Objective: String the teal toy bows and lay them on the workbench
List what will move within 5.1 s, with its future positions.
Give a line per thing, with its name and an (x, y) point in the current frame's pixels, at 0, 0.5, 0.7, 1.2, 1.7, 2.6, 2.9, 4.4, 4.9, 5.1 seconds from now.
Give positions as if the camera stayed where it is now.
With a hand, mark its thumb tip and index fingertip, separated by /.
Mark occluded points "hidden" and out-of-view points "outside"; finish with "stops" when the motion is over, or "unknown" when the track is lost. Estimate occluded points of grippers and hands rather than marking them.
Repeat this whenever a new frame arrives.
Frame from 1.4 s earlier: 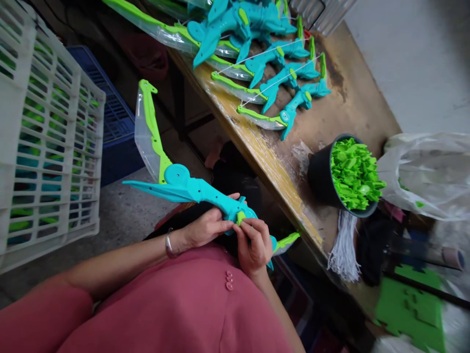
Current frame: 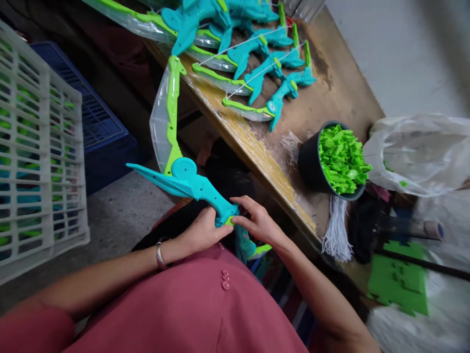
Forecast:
left hand: (230, 224)/(224, 221) (230, 223)/(228, 216) (226, 213)/(234, 195) (228, 202)/(224, 198) (226, 197)/(223, 200) (226, 199)/(225, 202) (226, 199)/(225, 202) (230, 213)/(222, 207) (230, 221)/(220, 216) (231, 221)/(222, 216)
right hand: (229, 218)/(228, 203) (228, 217)/(231, 205) (233, 210)/(237, 196) (336, 173)/(330, 171) (321, 170)/(322, 170) (333, 169)/(333, 170) (342, 165)/(339, 168) (230, 215)/(223, 212) (230, 219)/(231, 204) (228, 220)/(232, 205)

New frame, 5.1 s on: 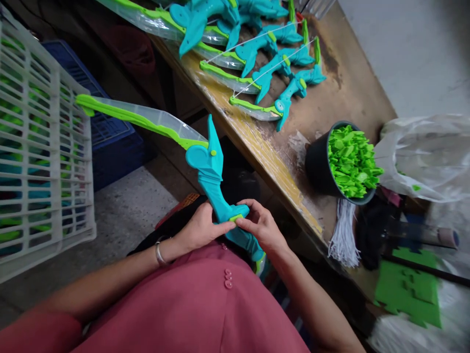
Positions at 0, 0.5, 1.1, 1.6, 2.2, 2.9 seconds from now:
teal toy bow with green limbs: (233, 214) (232, 215) (237, 217) (216, 206) (218, 216) (217, 231)
small green plastic cap: hidden hidden hidden (219, 205) (219, 220) (215, 240)
white bowstring: hidden hidden hidden hidden (317, 201) (243, 208)
left hand: (236, 222)/(227, 216) (233, 224)/(225, 220) (240, 222)/(236, 209) (212, 192)/(217, 186) (221, 205)/(232, 196) (215, 232)/(236, 225)
right hand: (234, 221)/(237, 206) (234, 222)/(239, 209) (268, 214)/(268, 208) (339, 220)/(341, 231) (306, 215)/(305, 218) (281, 171)/(270, 170)

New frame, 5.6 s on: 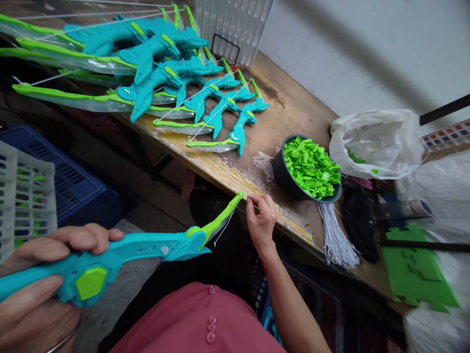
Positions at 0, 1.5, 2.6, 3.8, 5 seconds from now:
teal toy bow with green limbs: hidden (166, 310) (82, 339) (168, 305) (162, 323)
white bowstring: (224, 227) (219, 254) (9, 322) (226, 267) (125, 272)
right hand: (251, 198)/(246, 200) (221, 237)/(221, 242) (38, 298)/(35, 325) (73, 265)/(69, 263) (149, 181)/(129, 190)

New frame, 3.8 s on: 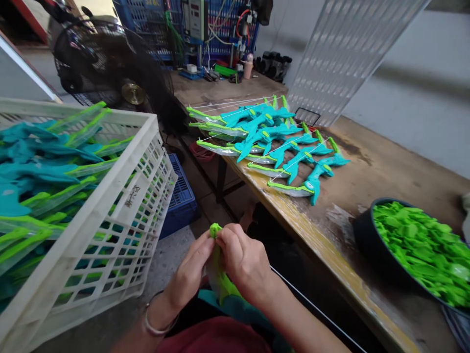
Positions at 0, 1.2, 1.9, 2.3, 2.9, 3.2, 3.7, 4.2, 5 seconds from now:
teal toy bow with green limbs: (244, 312) (261, 314) (251, 312) (261, 314) (260, 320) (257, 319) (257, 320) (249, 319) (255, 323)
white bowstring: (312, 304) (262, 256) (298, 290) (313, 300) (314, 304) (310, 300) (314, 308) (307, 299) (313, 310)
left hand: (206, 243)/(211, 229) (229, 241)/(231, 215) (233, 235)/(233, 239) (230, 236)/(229, 243) (234, 236)/(231, 245) (233, 236)/(229, 242) (233, 237)/(231, 242) (231, 237)/(228, 245) (230, 239)/(227, 250)
right hand: (222, 240)/(215, 238) (279, 207)/(277, 209) (232, 239)/(232, 235) (229, 235)/(236, 246) (242, 242)/(235, 244) (241, 238)/(234, 247) (239, 235)/(236, 242) (234, 247)/(226, 242) (236, 243)/(231, 247)

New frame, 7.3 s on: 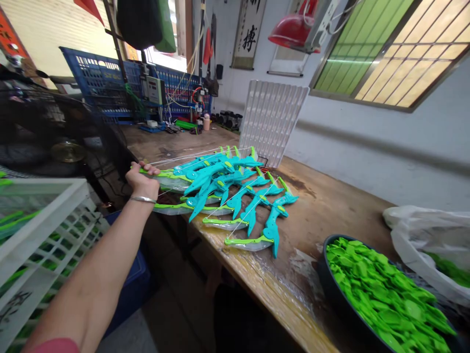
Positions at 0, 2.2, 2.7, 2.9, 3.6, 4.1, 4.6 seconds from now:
teal toy bow with green limbs: (211, 171) (200, 169) stops
teal toy bow with green limbs: hidden hidden hidden hidden (252, 332) outside outside

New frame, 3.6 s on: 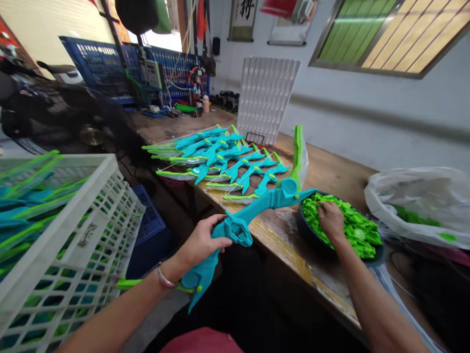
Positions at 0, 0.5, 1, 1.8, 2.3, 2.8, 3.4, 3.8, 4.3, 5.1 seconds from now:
teal toy bow with green limbs: (236, 227) (239, 243) (241, 247) (238, 257) (226, 243) (209, 224) (183, 221) (201, 232) (212, 240) (214, 250)
small green plastic cap: hidden (269, 253) (244, 252) (241, 263) (223, 248) hidden hidden hidden hidden hidden
small green plastic cap: hidden hidden hidden hidden hidden hidden hidden (254, 229) (217, 249) (214, 255)
left hand: (233, 240)/(230, 219) (240, 247)/(236, 239) (244, 254)/(239, 245) (238, 263)/(235, 254) (229, 253)/(224, 228) (212, 238)/(224, 219) (189, 234)/(201, 219) (196, 234)/(214, 225) (219, 256)/(216, 237) (219, 268)/(222, 243)
right hand: (317, 205)/(314, 203) (271, 260)/(272, 253) (249, 261)/(246, 247) (239, 266)/(245, 261) (249, 262)/(245, 249) (307, 218)/(307, 219) (315, 214)/(321, 220) (257, 232)/(257, 217) (219, 250)/(219, 239) (222, 258)/(215, 249)

